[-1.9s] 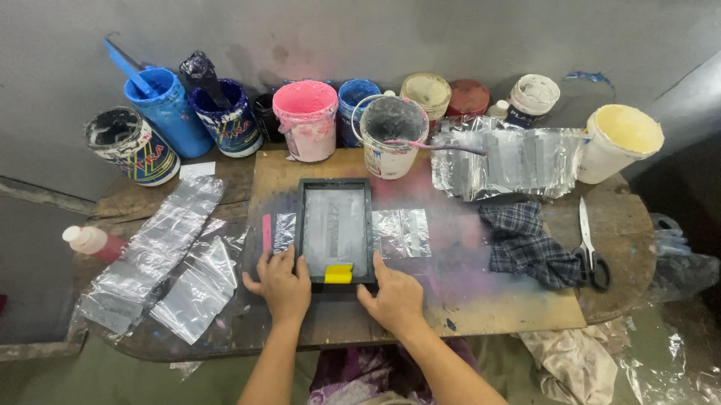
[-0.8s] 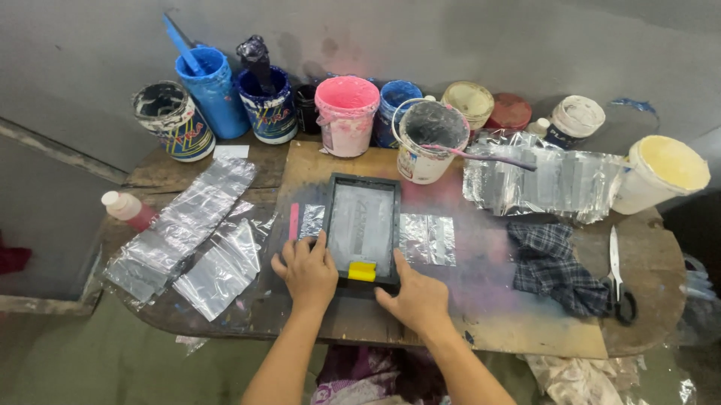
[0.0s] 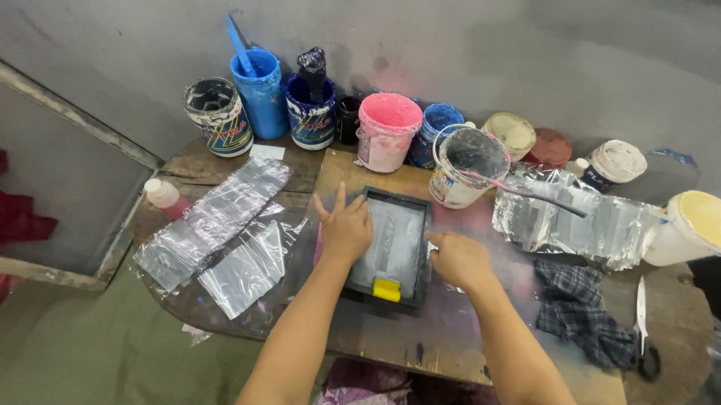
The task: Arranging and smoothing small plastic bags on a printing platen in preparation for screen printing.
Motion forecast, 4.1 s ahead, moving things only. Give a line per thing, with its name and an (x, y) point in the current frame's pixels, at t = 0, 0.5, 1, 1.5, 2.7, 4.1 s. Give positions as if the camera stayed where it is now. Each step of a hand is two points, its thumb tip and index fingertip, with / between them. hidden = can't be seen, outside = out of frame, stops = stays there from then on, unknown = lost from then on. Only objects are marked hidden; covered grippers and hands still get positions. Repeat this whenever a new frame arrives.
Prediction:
yellow squeegee: (386, 290) (386, 290) (386, 290) (389, 268) (381, 269) (394, 265)
right hand: (435, 252)/(428, 239) (436, 247)/(433, 253) (429, 254)/(431, 234) (397, 274)/(398, 275) (390, 282)/(388, 281) (404, 271)/(399, 262)

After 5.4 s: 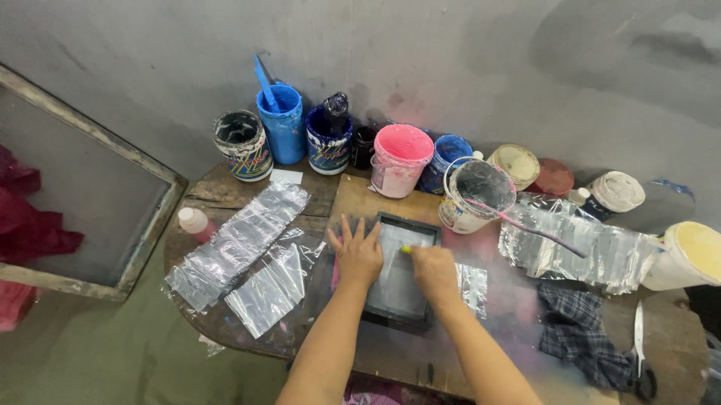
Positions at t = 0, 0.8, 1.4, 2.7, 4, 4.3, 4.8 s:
yellow squeegee: (407, 250) (404, 243) (395, 293) (403, 235) (393, 300) (400, 245) (399, 253)
right hand: (417, 252)/(413, 251) (410, 247)/(412, 244) (404, 304)/(405, 305) (411, 240)/(412, 236) (406, 310)/(399, 307) (409, 249)/(407, 248) (415, 261)/(411, 260)

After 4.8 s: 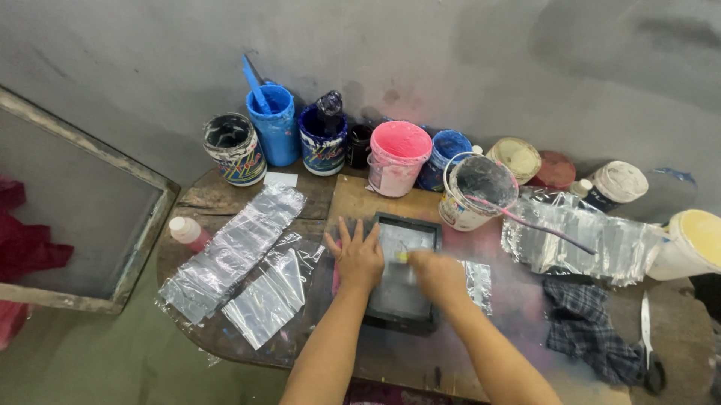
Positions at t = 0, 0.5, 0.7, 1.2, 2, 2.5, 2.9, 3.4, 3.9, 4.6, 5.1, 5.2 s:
small black screen printing frame: (402, 269) (403, 270) (403, 267) (402, 275) (401, 272) (403, 271) (403, 271) (403, 268) (405, 267) (356, 268) (360, 265) (363, 266)
yellow squeegee: (402, 256) (395, 307) (397, 313) (358, 315) stops
left hand: (374, 243)/(377, 228) (377, 246)/(378, 225) (375, 241)/(375, 225) (349, 289)/(358, 269) (348, 293)/(360, 274) (342, 295)/(352, 266) (343, 294)/(352, 267) (344, 295)/(352, 269) (344, 294)/(353, 268) (321, 310)/(311, 292) (324, 307)/(318, 293) (329, 308)/(322, 295)
right hand: (418, 263)/(414, 262) (414, 319)/(408, 319) (402, 321)/(399, 309) (441, 321)/(449, 307) (433, 311)/(443, 297) (435, 309)/(443, 297) (436, 310)/(444, 298) (436, 309)/(443, 296) (439, 308)/(444, 296) (386, 307)/(393, 291) (391, 306)/(400, 287) (395, 306)/(406, 287)

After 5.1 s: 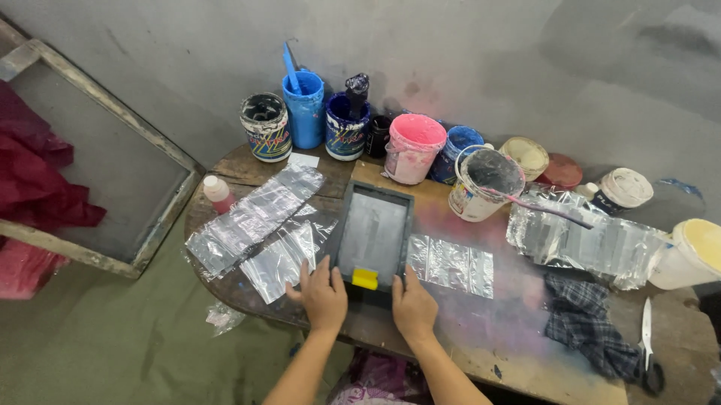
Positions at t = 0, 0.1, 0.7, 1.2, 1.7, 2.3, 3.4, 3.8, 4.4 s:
long pink ink stick: (536, 208) (536, 208) (536, 208) (536, 208) (536, 208) (536, 208) (536, 208) (538, 211) (553, 231)
left hand: (335, 271)/(330, 260) (340, 273)/(334, 262) (342, 273)/(334, 262) (342, 271)/(334, 260) (342, 271)/(333, 260) (343, 271)/(332, 261) (334, 259)/(322, 248) (360, 230)/(351, 216) (355, 232)/(351, 216)
right hand: (397, 279)/(407, 266) (402, 281)/(413, 266) (400, 281)/(412, 267) (400, 280)/(411, 266) (399, 280)/(411, 265) (398, 280)/(413, 261) (449, 255)/(458, 243) (538, 206)/(535, 211) (581, 252)/(569, 244)

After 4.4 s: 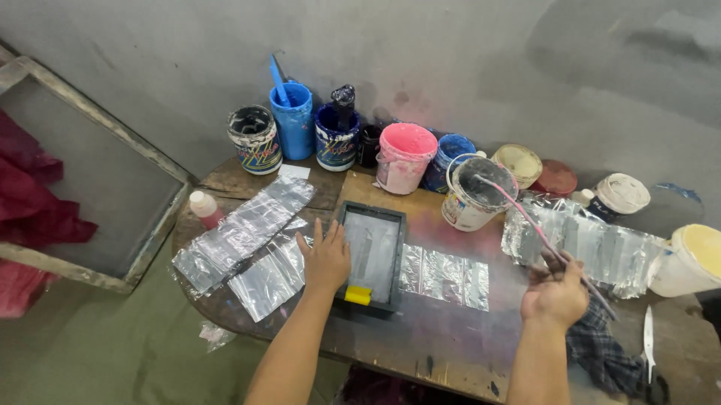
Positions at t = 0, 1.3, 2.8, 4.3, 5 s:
long pink ink stick: (546, 242) (490, 257) (442, 274) stops
right hand: (577, 262)/(564, 254) (519, 273)/(512, 274) (453, 280)/(452, 281) (466, 279)/(467, 283) (464, 280)/(463, 283)

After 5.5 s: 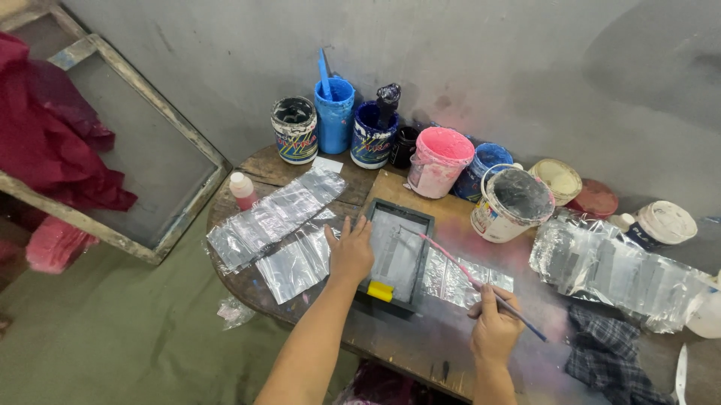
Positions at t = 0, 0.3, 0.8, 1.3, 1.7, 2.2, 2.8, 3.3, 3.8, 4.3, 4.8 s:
yellow squeegee: (381, 291) (381, 291) (381, 291) (381, 291) (381, 291) (378, 287) (407, 223) (391, 252) (397, 244) (401, 230) (399, 225)
long pink ink stick: (472, 279) (474, 280) (477, 281) (598, 260) (552, 231) stops
right hand: (487, 287)/(484, 289) (493, 287)/(492, 292) (498, 288)/(494, 293) (622, 265)/(615, 273) (533, 252)/(557, 258) (385, 298)/(382, 289) (413, 228)/(412, 221) (403, 255)/(395, 255) (404, 249)/(404, 245) (405, 235)/(406, 230) (403, 230)/(404, 230)

